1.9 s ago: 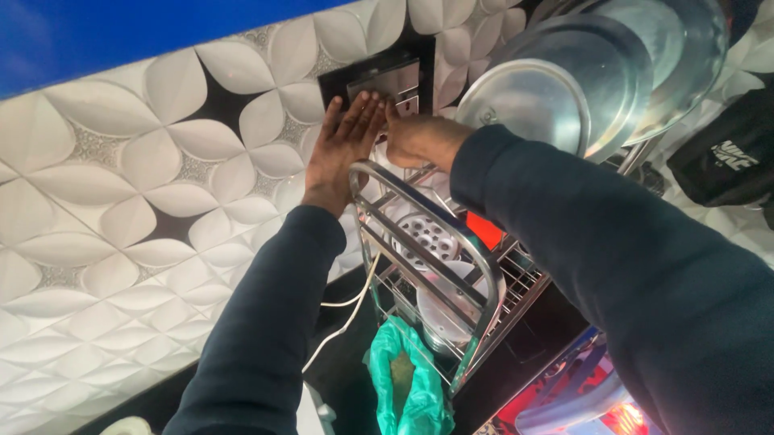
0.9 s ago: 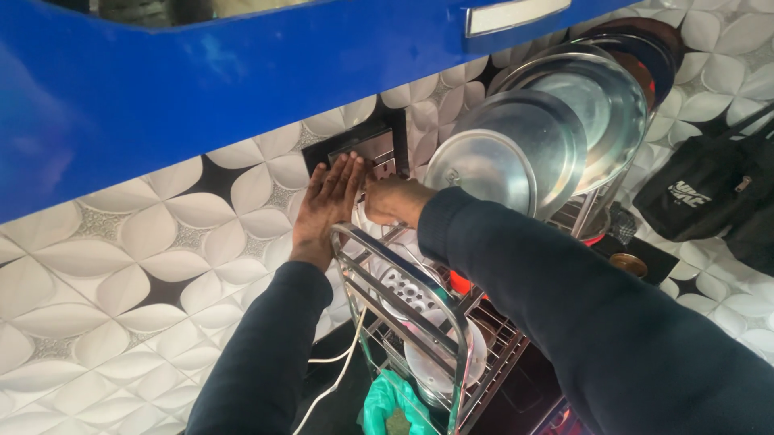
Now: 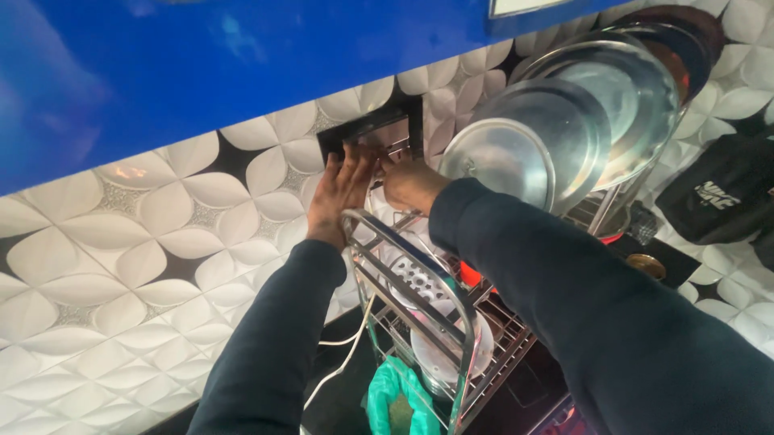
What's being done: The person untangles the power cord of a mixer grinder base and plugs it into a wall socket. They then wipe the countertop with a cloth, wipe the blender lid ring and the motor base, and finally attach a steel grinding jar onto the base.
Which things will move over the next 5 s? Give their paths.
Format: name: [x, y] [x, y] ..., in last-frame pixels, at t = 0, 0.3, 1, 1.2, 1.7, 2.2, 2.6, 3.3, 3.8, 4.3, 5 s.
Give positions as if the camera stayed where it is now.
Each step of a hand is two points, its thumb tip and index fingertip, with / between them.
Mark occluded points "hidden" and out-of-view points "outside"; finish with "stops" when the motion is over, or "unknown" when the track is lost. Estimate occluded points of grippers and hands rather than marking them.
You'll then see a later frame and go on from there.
white power cord with plug: [358, 335] [362, 330] [235, 430] stops
left hand: [355, 186]/[372, 153] [351, 180]/[373, 149] [295, 269]/[289, 239] [302, 372]/[282, 347] outside outside outside outside outside outside outside
right hand: [401, 194]/[383, 164] [396, 185]/[386, 159] [318, 205]/[312, 178] [269, 396]/[251, 365] outside outside outside outside outside outside outside/[313, 414]

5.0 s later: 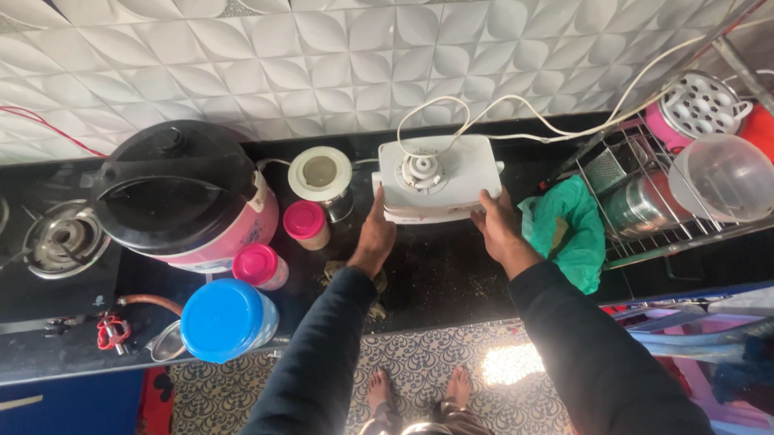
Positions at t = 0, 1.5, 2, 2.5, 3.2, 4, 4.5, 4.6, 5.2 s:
olive-brown cloth: [334, 273] [468, 245] [416, 252] [369, 249] [319, 278] [363, 310] [350, 255] [367, 276] [366, 263]
left hand: [386, 225]/[381, 188] [392, 282]/[383, 259] [366, 288]/[353, 268] [339, 306]/[326, 285] [317, 314]/[300, 294] [327, 300]/[313, 277] [346, 288]/[333, 268] [348, 286]/[335, 267] [350, 265]/[338, 247]
right hand: [484, 194]/[493, 181] [479, 252]/[477, 224] [437, 270]/[424, 246] [388, 253]/[364, 233] [336, 274]/[298, 270] [368, 326]/[367, 327] [366, 262]/[349, 256] [381, 276]/[368, 275] [378, 262]/[357, 252]

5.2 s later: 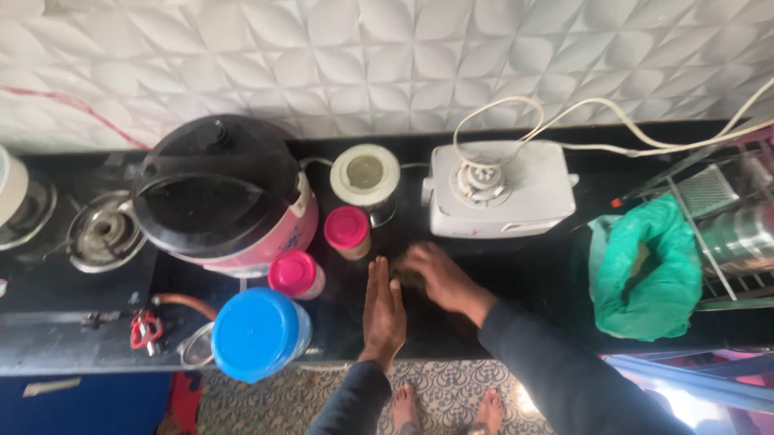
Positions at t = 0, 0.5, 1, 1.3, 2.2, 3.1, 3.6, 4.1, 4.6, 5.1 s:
white power cord with plug: [599, 101] [599, 101] [599, 101] [599, 101] [608, 116] [600, 137] stops
olive-brown cloth: [406, 273] [460, 275] [505, 285] [518, 289] [529, 294] stops
cream jar lid ring: [365, 173] [365, 173] [365, 173] [365, 173] [365, 173] [365, 173] [365, 173] [348, 169] [353, 161] [420, 305]
small round translucent lid cap: [365, 170] [365, 170] [365, 170] [365, 170] [365, 170] [365, 170] [365, 170] [349, 168] [357, 160] [424, 306]
left hand: [394, 282]/[381, 260] [437, 278]/[428, 255] [452, 288]/[442, 263] [460, 266]/[444, 241] [457, 202]/[445, 179] [451, 216]/[437, 193] [389, 247]/[384, 226] [355, 248]/[362, 235] [333, 233]/[346, 217] [381, 300]/[411, 279]
right hand: [424, 279]/[401, 266] [490, 284]/[461, 267] [504, 294]/[500, 272] [531, 297]/[525, 264] [575, 131]/[571, 132] [541, 131]/[551, 94] [390, 221]/[382, 152] [354, 209]/[337, 157] [357, 200]/[343, 138] [426, 338]/[406, 300]

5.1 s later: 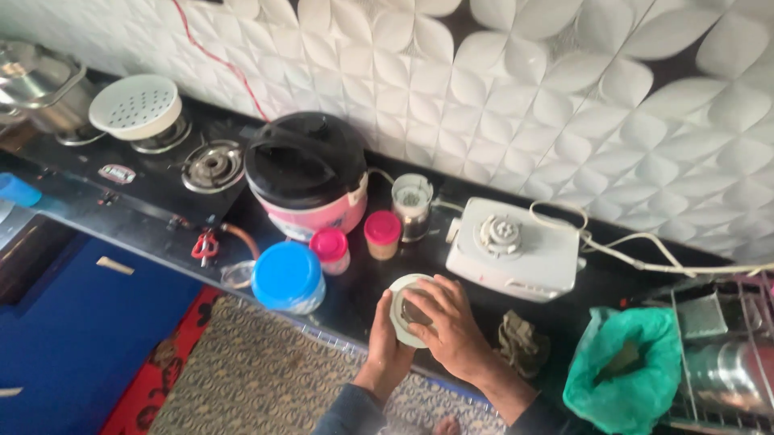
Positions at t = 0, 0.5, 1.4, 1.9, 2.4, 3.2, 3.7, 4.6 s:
olive-brown cloth: [521, 342] [521, 342] [521, 342] [509, 347] [466, 259] [515, 257] [525, 269] [461, 293]
cream jar lid ring: [414, 309] [382, 388] [418, 353] [462, 313] [473, 291] [493, 249] [507, 290] [489, 266]
small round translucent lid cap: [416, 311] [418, 381] [559, 344] [539, 326] stops
left hand: [385, 294]/[414, 289] [371, 381]/[382, 368] [394, 341]/[419, 332] [435, 293]/[467, 290] [464, 262]/[491, 257] [480, 253]/[494, 223] [501, 251]/[537, 258] [468, 238]/[513, 236]
right hand: [408, 331]/[405, 294] [404, 398]/[420, 359] [546, 339]/[570, 329] [504, 361]/[513, 344] [480, 263]/[489, 251] [505, 259]/[528, 256] [525, 282]/[529, 264] [440, 299]/[458, 295]

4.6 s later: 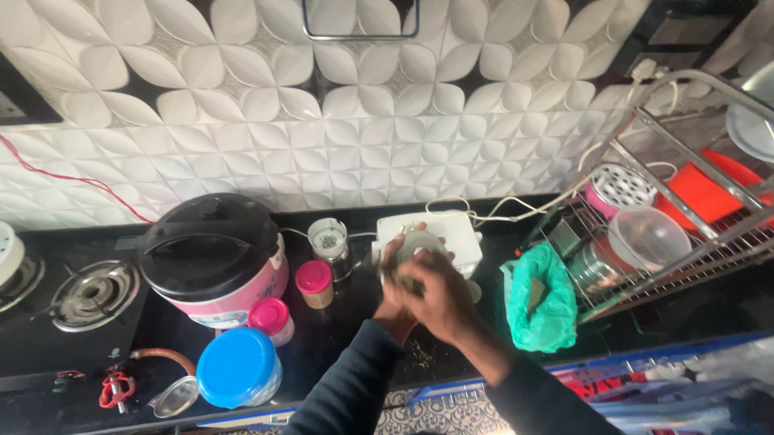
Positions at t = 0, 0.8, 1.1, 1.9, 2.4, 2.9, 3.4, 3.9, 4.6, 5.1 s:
olive-brown cloth: [409, 282] [446, 235] [443, 276] [465, 267] [417, 288] [449, 257] [472, 264] [478, 269] [436, 262] [420, 276]
cream jar lid ring: [417, 256] [440, 282] [423, 260] [423, 281] [419, 276] [440, 291] [407, 254] [404, 258] [427, 282] [404, 269]
left hand: [394, 237]/[425, 221] [423, 247]/[448, 239] [401, 240]/[430, 238] [392, 260]/[427, 244] [389, 252]/[423, 249] [431, 258]/[450, 242] [378, 239]/[413, 229] [363, 238]/[417, 228] [411, 249]/[444, 249] [400, 253]/[407, 226]
right hand: [395, 293]/[407, 283] [446, 218]/[451, 226] [433, 273]/[442, 273] [449, 257]/[450, 265] [421, 306]/[417, 280] [457, 255]/[461, 246] [486, 258]/[485, 245] [494, 248]/[506, 246] [427, 284]/[426, 257] [423, 258]/[415, 270]

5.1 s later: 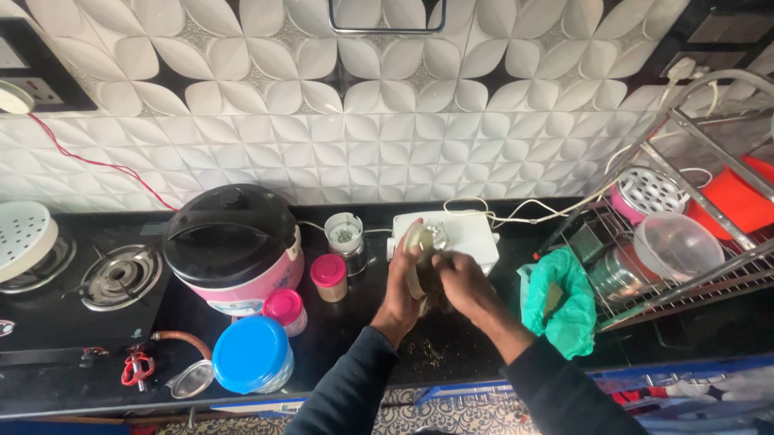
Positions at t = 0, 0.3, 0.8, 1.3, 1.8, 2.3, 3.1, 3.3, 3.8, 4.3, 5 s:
olive-brown cloth: [433, 273] [426, 288] [438, 257] [445, 263] [452, 232] [455, 246] [433, 249] [423, 252] [455, 237] [458, 247] [436, 298]
cream jar lid ring: [417, 266] [405, 246] [419, 243] [424, 239] [438, 283] [428, 275] [416, 259] [418, 259] [422, 259] [438, 261] [439, 254]
left hand: [414, 249]/[422, 222] [399, 233]/[400, 210] [403, 225]/[449, 225] [421, 259]/[425, 218] [437, 249]/[432, 216] [422, 270]/[415, 219] [426, 261]/[428, 248] [432, 261]/[437, 257] [389, 231]/[407, 243] [409, 237]/[433, 251] [419, 249]/[431, 243]
right hand: [437, 256]/[429, 267] [434, 265]/[420, 272] [417, 261]/[432, 243] [427, 257]/[428, 255] [434, 232]/[442, 225] [453, 234]/[460, 230] [420, 257]/[431, 240] [412, 256]/[423, 247] [437, 236]/[454, 226] [452, 234]/[464, 233] [446, 271]/[433, 274]

